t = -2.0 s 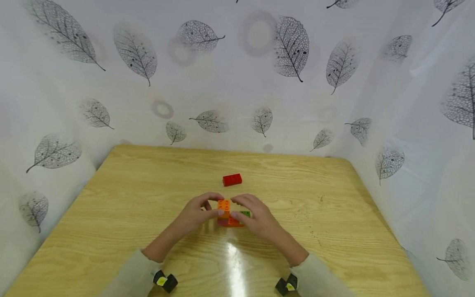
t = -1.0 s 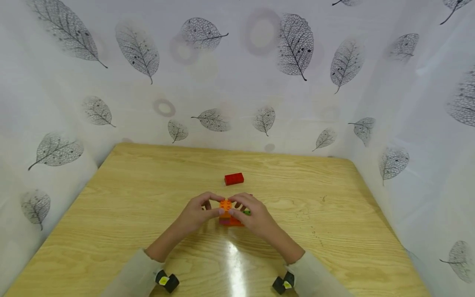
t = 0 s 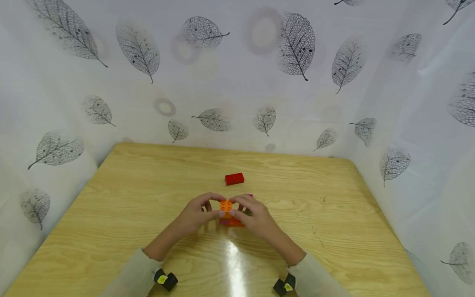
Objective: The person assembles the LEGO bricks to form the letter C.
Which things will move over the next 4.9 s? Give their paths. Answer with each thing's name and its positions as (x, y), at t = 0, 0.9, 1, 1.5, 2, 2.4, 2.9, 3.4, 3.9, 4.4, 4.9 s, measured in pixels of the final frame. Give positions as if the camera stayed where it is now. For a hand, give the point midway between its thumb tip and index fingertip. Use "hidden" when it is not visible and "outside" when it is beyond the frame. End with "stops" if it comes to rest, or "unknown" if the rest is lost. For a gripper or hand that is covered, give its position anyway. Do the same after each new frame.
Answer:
long red brick: (235, 179) (235, 179) (235, 179) (235, 179) (235, 179) (234, 179) (235, 180) (239, 178) (240, 182) (243, 189) (243, 198)
right hand: (229, 208) (239, 189) (240, 185) (243, 175) (239, 174) (236, 177) (236, 178) (240, 177) (242, 181) (245, 190) (244, 200)

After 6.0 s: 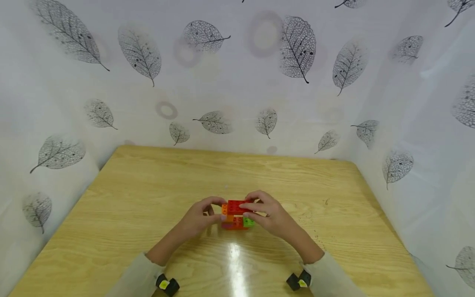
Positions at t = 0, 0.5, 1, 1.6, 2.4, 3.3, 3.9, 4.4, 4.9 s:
right hand: (242, 214) (242, 214) (243, 213) (242, 213) (243, 212) (253, 198) (247, 200) (247, 201) (251, 202)

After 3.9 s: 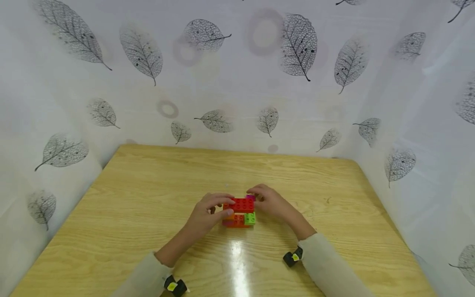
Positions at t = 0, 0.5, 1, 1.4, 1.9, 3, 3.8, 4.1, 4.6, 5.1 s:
small magenta brick: (251, 198) (251, 198) (257, 199) (259, 201) (260, 206) (256, 209) stops
right hand: (249, 198) (248, 200) (252, 200) (255, 202) (257, 208) (251, 212) (253, 210) stops

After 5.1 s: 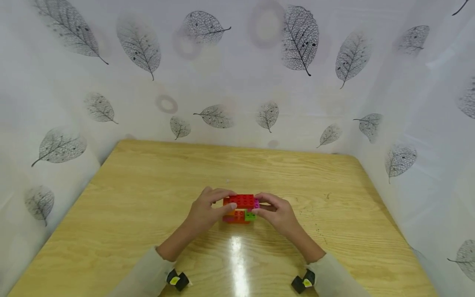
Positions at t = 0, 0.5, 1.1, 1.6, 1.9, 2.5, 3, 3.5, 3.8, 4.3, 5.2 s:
long red brick: (242, 201) (242, 201) (242, 202) (242, 201) (242, 201) (242, 202) (242, 202) (242, 201) (243, 194) (244, 185) (244, 188)
small magenta brick: (256, 204) (257, 204) (256, 204) (257, 205) (257, 205) (257, 205) (256, 207) (256, 207) (255, 201) (254, 192) (255, 194)
left hand: (237, 200) (237, 201) (237, 201) (236, 201) (231, 199) (225, 207) (225, 208) (226, 208) (228, 200) (230, 189) (233, 192)
right hand: (253, 205) (254, 206) (253, 207) (254, 205) (255, 207) (256, 211) (256, 211) (256, 211) (255, 202) (255, 192) (254, 193)

